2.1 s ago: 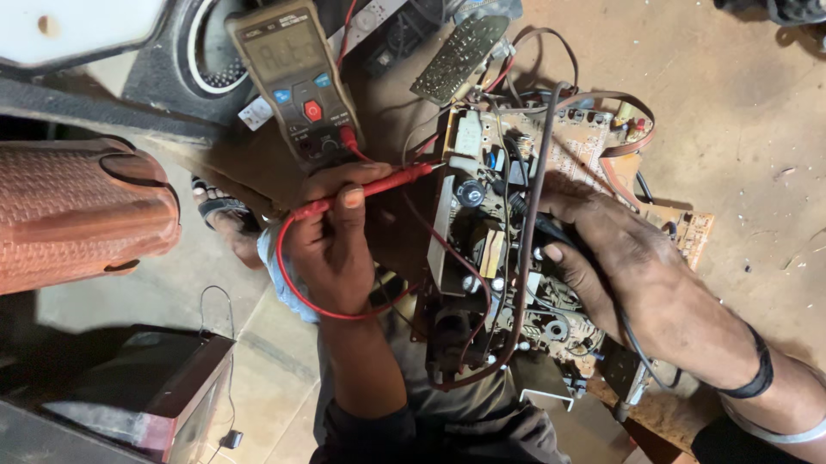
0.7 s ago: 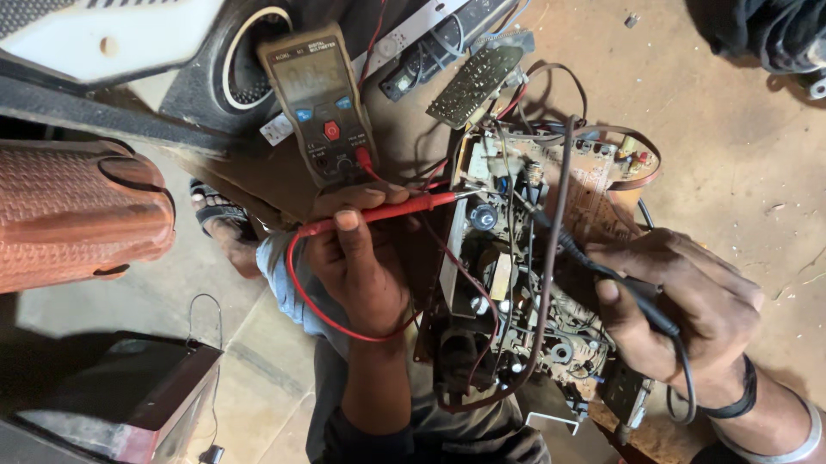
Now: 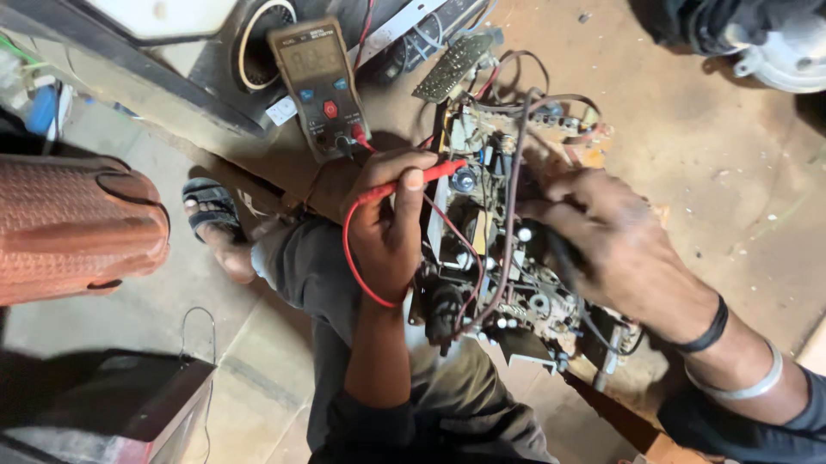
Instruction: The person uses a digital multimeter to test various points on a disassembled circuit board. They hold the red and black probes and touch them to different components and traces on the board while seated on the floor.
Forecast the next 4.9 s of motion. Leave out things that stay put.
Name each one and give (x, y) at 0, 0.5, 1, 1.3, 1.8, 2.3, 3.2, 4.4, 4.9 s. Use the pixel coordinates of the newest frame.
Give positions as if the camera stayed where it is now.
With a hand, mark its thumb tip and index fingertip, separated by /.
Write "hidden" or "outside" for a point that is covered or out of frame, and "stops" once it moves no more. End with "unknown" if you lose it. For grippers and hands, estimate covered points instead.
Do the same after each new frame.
red multimeter probe: (413, 180) (425, 177) (420, 181) (428, 168) (421, 167) (429, 165) (428, 166) (392, 154) (401, 168)
black multimeter probe: (558, 245) (554, 201) stops
small grey electronic component: hidden hidden (535, 157) (613, 195) (635, 216) (637, 197) (672, 195) (569, 193) (485, 128)
left hand: (411, 172)/(424, 161) (422, 170)/(437, 162) (422, 173)/(435, 165) (426, 162)/(435, 157) (418, 158)/(430, 151) (425, 158)/(437, 151) (427, 160)/(439, 151) (383, 155)/(400, 144) (397, 160)/(408, 148)
right hand: (550, 235)/(529, 206) (502, 179)/(513, 152) (560, 173)/(522, 161) (619, 200)/(604, 185) (646, 221)/(629, 222) (650, 205)/(625, 189) (703, 193)/(667, 194) (580, 210)/(573, 180) (509, 147)/(500, 124)

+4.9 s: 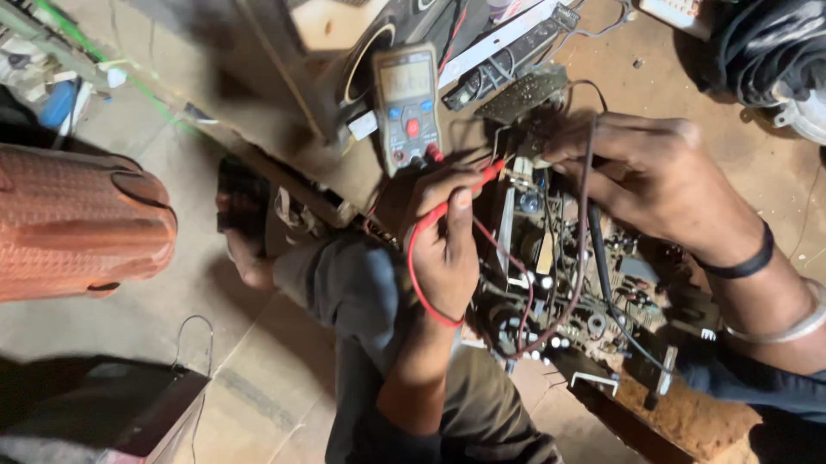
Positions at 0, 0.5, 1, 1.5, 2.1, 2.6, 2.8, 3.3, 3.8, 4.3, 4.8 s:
red multimeter probe: (465, 196) (457, 169) (457, 168) (460, 172) (465, 175) (464, 177) (466, 175) (466, 172) (464, 170) (458, 175) (455, 196)
small grey electronic component: (542, 162) (528, 159) (515, 156) (511, 165) (511, 170) (510, 172) (510, 173) (512, 162) (508, 162) (516, 164) hidden
left hand: (461, 188)/(472, 177) (452, 165)/(458, 161) (459, 166)/(458, 159) (460, 171)/(464, 161) (462, 171)/(467, 163) (462, 175)/(468, 167) (464, 172)/(466, 166) (466, 170)/(468, 167) (461, 166)/(466, 162) (454, 169)/(461, 161) (449, 187)/(462, 178)
right hand: (565, 181)/(559, 159) (595, 183)/(575, 166) (542, 168)/(543, 151) (553, 189)/(533, 169) (556, 189)/(536, 165) (565, 205)/(541, 178) (571, 203)/(546, 180) (556, 180)/(532, 157) (559, 194)/(536, 166) (568, 197)/(533, 168) outside

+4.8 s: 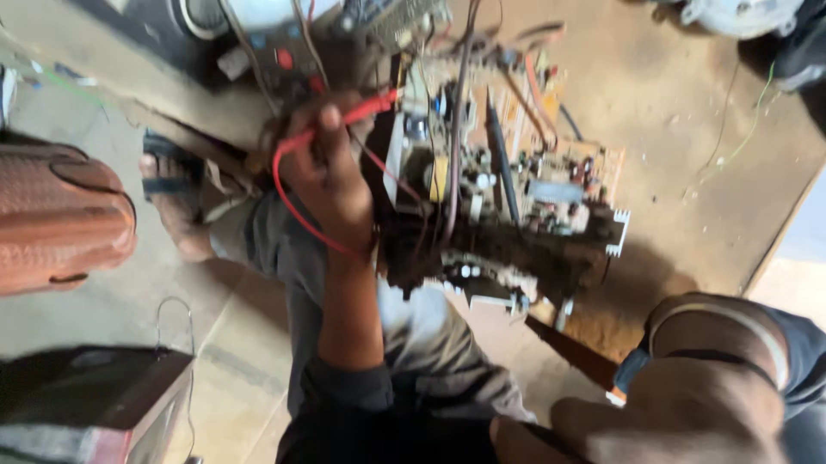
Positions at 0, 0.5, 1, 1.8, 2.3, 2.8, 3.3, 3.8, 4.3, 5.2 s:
red multimeter probe: (342, 121) (331, 139) (345, 130) (350, 130) (345, 130) (346, 132) (346, 134) (356, 131) (363, 129) (373, 132)
black multimeter probe: (501, 155) (501, 155) (501, 155) (571, 144) (554, 132) (558, 113) (560, 112) (556, 117) (556, 141) (527, 200)
left hand: (330, 111)/(349, 103) (315, 133)/(341, 130) (331, 129)/(355, 117) (327, 127)/(353, 118) (318, 127)/(346, 119) (319, 130)/(353, 124) (319, 127)/(354, 123) (337, 127)/(362, 116) (348, 128)/(370, 109) (366, 126)/(390, 114)
right hand: (522, 420)/(532, 406) (555, 409)/(561, 380) (526, 206)/(503, 168) (569, 154)/(586, 146) (563, 137)/(560, 130) (578, 109)/(553, 110) (580, 107)/(558, 114) (576, 119)/(555, 118) (557, 150)/(538, 138) (515, 195)/(482, 161)

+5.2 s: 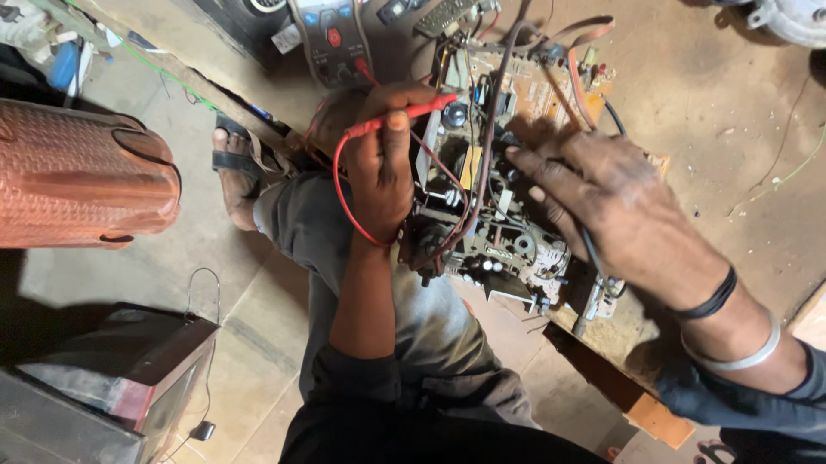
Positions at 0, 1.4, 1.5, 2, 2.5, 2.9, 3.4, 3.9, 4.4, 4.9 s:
red multimeter probe: (405, 115) (412, 112) (411, 113) (400, 111) (397, 113) (387, 113) (395, 116) (395, 119) (435, 77) (381, 81)
black multimeter probe: (558, 200) (555, 143) (552, 145) (564, 157) (590, 163) (695, 105) (678, 106) (676, 111) (661, 109) (641, 114)
left hand: (398, 107)/(424, 99) (408, 107)/(430, 95) (407, 109)/(428, 96) (388, 104)/(419, 99) (385, 106)/(415, 100) (360, 112)/(404, 101) (373, 111)/(413, 104) (384, 114)/(417, 108) (447, 89)/(445, 80) (367, 61)/(385, 71)
right hand: (544, 192)/(513, 153) (552, 157)/(534, 120) (549, 159)/(532, 121) (558, 168)/(547, 136) (592, 153)/(579, 139) (698, 107)/(692, 113) (674, 88)/(655, 109) (689, 103)/(657, 115) (673, 103)/(648, 114) (635, 105)/(622, 109)

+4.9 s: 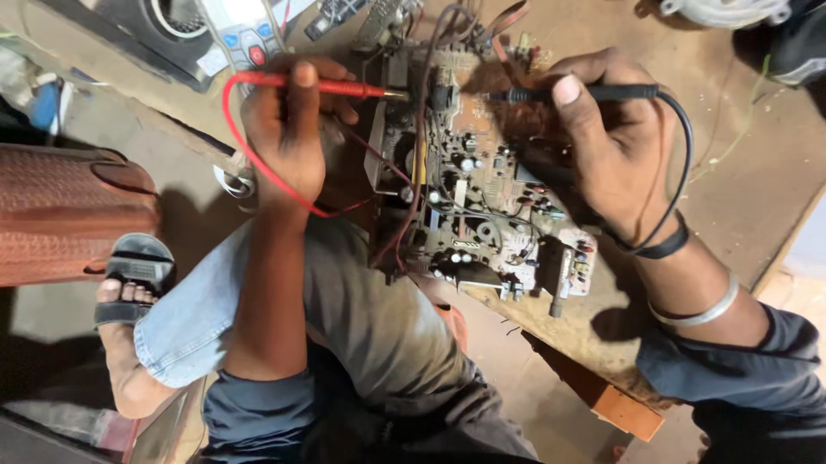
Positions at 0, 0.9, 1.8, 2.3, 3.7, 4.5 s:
red multimeter probe: (323, 85) hidden (310, 40) (346, 43) (333, 44) (342, 45)
black multimeter probe: (574, 93) (537, 104) (542, 108) (531, 111) (521, 126) (521, 125)
left hand: (303, 67)/(327, 75) outside (309, 16)/(320, 30) (346, 24)/(352, 40) (332, 21)/(345, 33) (343, 29)/(355, 40)
right hand: (565, 85)/(558, 90) (523, 111)/(519, 98) (531, 107)/(523, 103) (515, 113)/(513, 98) (498, 129)/(500, 112) (497, 129)/(499, 112)

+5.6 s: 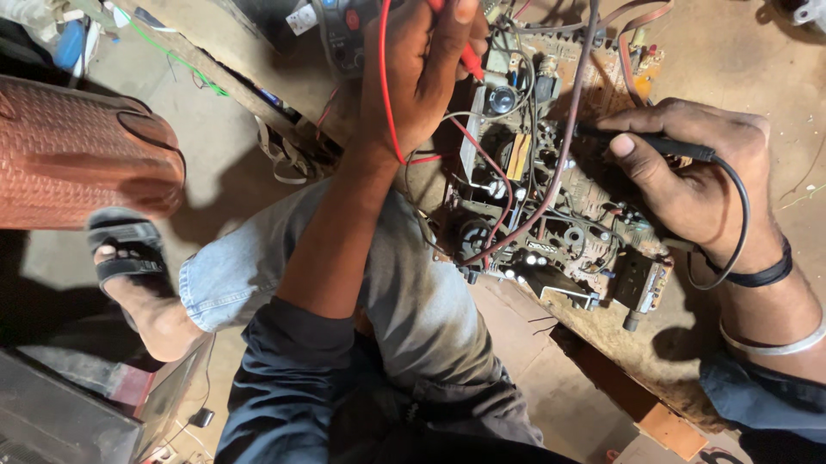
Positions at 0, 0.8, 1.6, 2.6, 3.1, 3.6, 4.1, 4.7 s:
red multimeter probe: (458, 39) (457, 18) (448, 22) (456, 42) (454, 46) (458, 48) (461, 50) (458, 18)
black multimeter probe: (643, 142) (656, 137) (645, 141) (648, 140) (654, 136) (656, 137) (656, 140) (695, 163)
left hand: (467, 4)/(471, 21) outside/(474, 28) (465, 1)/(464, 31) outside/(469, 21) outside/(468, 29) outside/(468, 25) (469, 4)/(472, 24) (484, 3)/(474, 28)
right hand: (613, 140)/(615, 120) (627, 136)/(626, 116) (618, 139)/(619, 126) (626, 139)/(625, 123) (627, 137)/(627, 118) (625, 135)/(628, 120) (627, 139)/(627, 120) (668, 157)/(656, 142)

